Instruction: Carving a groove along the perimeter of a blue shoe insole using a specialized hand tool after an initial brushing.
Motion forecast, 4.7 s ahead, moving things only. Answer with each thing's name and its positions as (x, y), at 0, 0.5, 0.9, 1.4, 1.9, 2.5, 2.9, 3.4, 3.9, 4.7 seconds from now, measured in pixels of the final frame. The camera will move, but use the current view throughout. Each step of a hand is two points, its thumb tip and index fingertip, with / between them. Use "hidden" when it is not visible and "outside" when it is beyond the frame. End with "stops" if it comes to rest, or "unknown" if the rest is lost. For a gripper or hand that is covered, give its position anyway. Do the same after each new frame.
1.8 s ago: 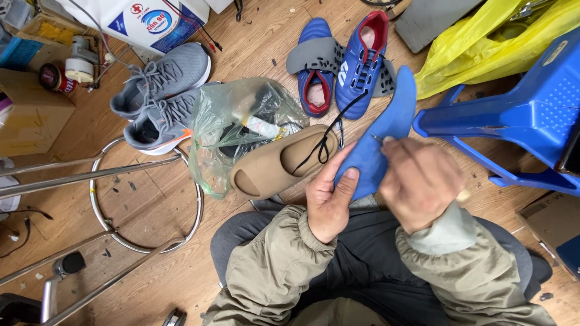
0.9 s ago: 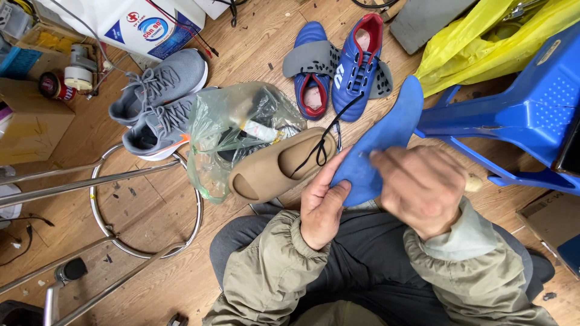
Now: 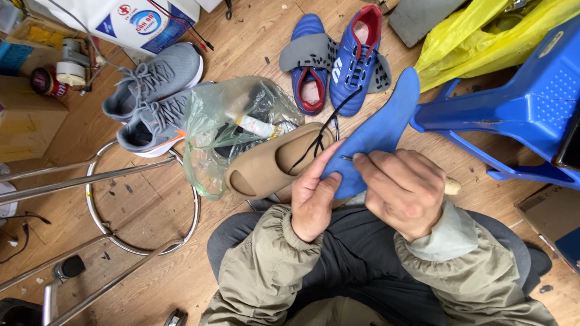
blue shoe insole: (377, 138) (374, 139) (375, 138) (370, 142) (372, 138) (377, 134) (372, 135) (365, 137) (364, 140) (362, 144)
wooden-handled grooving tool: (400, 173) (399, 169) (399, 172) (394, 174) (394, 178) (395, 176) (417, 164) (392, 180) (410, 171) (417, 165)
left hand: (337, 176)/(340, 142) (337, 174)/(340, 140) (338, 177)/(342, 145) (337, 175)/(343, 142) (335, 177)/(343, 145) (334, 176)/(342, 144) (336, 176)/(344, 146) (336, 188)/(334, 137) (331, 192)/(340, 137) (331, 185)/(335, 137)
right hand: (373, 168)/(354, 164) (376, 162)/(357, 156) (376, 166)/(356, 165) (379, 165)/(354, 163) (375, 167)/(350, 170) (367, 168)/(352, 167) (388, 155)/(375, 146) (360, 183)/(345, 168) (375, 147)/(380, 147) (394, 146)/(376, 140)

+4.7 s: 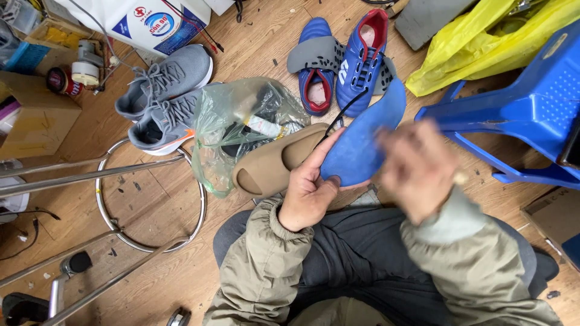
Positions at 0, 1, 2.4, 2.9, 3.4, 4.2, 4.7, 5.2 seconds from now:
blue shoe insole: (364, 138) (419, 203) (384, 210) stops
wooden-handled grooving tool: (419, 158) (444, 240) (428, 278) (417, 276) (414, 274) (422, 282) (420, 286) (412, 280)
left hand: (334, 179)/(338, 131) (377, 266)/(370, 216) (358, 271)/(354, 221) (354, 268)/(353, 218) stops
right hand: (396, 140)/(378, 135) (409, 225)/(413, 221) (391, 266)/(372, 249) (379, 262)/(365, 253) (372, 261)/(364, 255) (381, 268)/(367, 256) (377, 270)/(363, 261) (370, 269)/(356, 264)

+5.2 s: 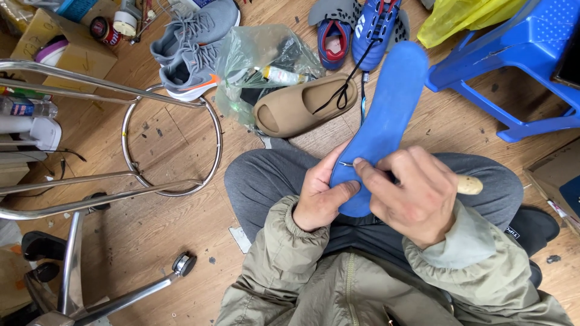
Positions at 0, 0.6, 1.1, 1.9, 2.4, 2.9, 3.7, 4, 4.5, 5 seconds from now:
left hand: (354, 189)/(357, 141) (360, 184)/(356, 141) (362, 184)/(359, 138) (363, 183)/(359, 141) (361, 182)/(357, 140) (362, 181)/(356, 139) (360, 179)/(354, 138) (357, 178)/(353, 139) (360, 177)/(355, 140) (363, 176)/(355, 136)
right hand: (371, 173)/(356, 160) (387, 161)/(361, 161) (389, 161)/(360, 165) (386, 165)/(360, 169) (391, 161)/(364, 165) (390, 162)/(359, 166) (384, 167)/(354, 171) (378, 170)/(354, 170) (388, 158)/(359, 163) (389, 167)/(362, 168)

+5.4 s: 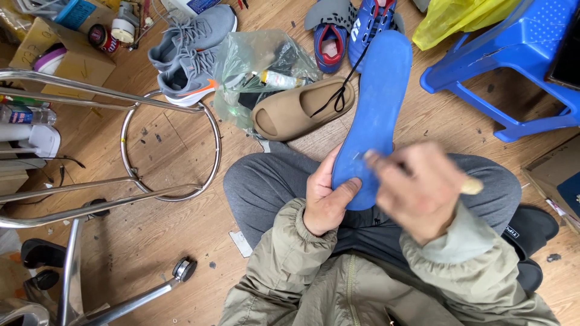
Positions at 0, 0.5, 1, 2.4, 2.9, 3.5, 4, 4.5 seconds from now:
blue shoe insole: (374, 121) (371, 120) (372, 118) (365, 119) (375, 124) (375, 125) (382, 135) (368, 150)
wooden-handled grooving tool: (417, 172) (415, 176) (412, 179) (418, 175) (404, 183) (413, 174) (468, 124) (420, 167)
left hand: (357, 182)/(351, 143) (356, 182)/(348, 141) (357, 180)/(347, 141) (355, 182)/(345, 144) (358, 187)/(348, 142) (359, 186)/(350, 144) (353, 197)/(353, 154) (339, 185)/(370, 138)
right hand: (390, 158)/(369, 159) (390, 165)/(368, 163) (386, 174)/(366, 167) (387, 163)/(374, 155) (375, 177)/(354, 168) (385, 168)/(363, 155) (434, 102)/(438, 94) (383, 159)/(378, 156)

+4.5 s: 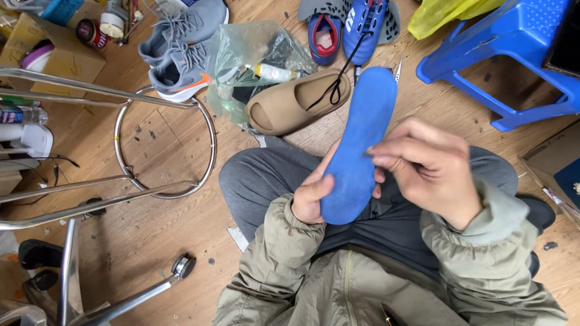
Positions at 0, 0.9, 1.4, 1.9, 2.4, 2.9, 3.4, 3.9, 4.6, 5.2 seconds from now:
blue shoe insole: (361, 147) (363, 164) (365, 168) (353, 187) (353, 184) (353, 184) (353, 183) (355, 183) (348, 166) (307, 133)
wooden-handled grooving tool: (412, 163) (453, 117) (458, 124) (449, 129) (435, 140) (437, 139) (435, 137) (430, 146) (421, 184) (414, 209)
left hand: (332, 182)/(363, 134) (324, 179)/(372, 158) (326, 183)/(375, 161) (317, 178)/(374, 174) (324, 178)/(371, 171) (324, 178)/(371, 169) (325, 176)/(371, 165) (325, 181)/(366, 171) (319, 187)/(356, 137) (283, 156)/(340, 126)
right hand: (375, 155)/(371, 152) (400, 129)/(384, 135) (384, 139)/(383, 153) (388, 149)/(381, 160) (378, 155)/(368, 170) (367, 155)/(367, 166) (365, 153)/(363, 166) (355, 164)/(359, 173) (416, 169)/(415, 167) (402, 215)/(407, 190)

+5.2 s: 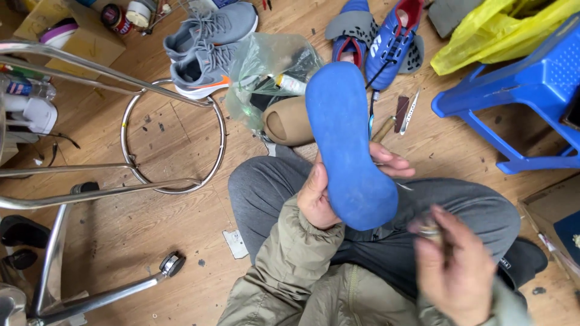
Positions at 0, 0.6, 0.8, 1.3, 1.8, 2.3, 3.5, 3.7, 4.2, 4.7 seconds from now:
blue shoe insole: (346, 148) (326, 155) (327, 156) (332, 159) (337, 160) (336, 159) (342, 158) (351, 158) (351, 159) (341, 155)
wooden-handled grooving tool: (433, 234) (371, 216) (368, 225) (363, 222) (365, 217) (364, 216) (364, 216) (369, 208) (371, 208) (362, 217)
left hand: (320, 167)/(379, 145) (306, 178)/(365, 159) (305, 175)/(367, 155) (309, 174)/(361, 152) (316, 180)/(369, 159) (312, 177)/(351, 144) (320, 174)/(366, 149) (331, 178)/(377, 155) (331, 177)/(374, 156) (319, 173)/(357, 145)
right hand: (419, 239)/(427, 215) (372, 229)/(382, 215) (369, 238)/(376, 226) (363, 234)/(370, 223) (365, 230)/(374, 216) (365, 229)/(374, 216) (364, 228)/(375, 216) (368, 220)/(382, 207) (370, 219)/(384, 207) (361, 227)/(373, 217)

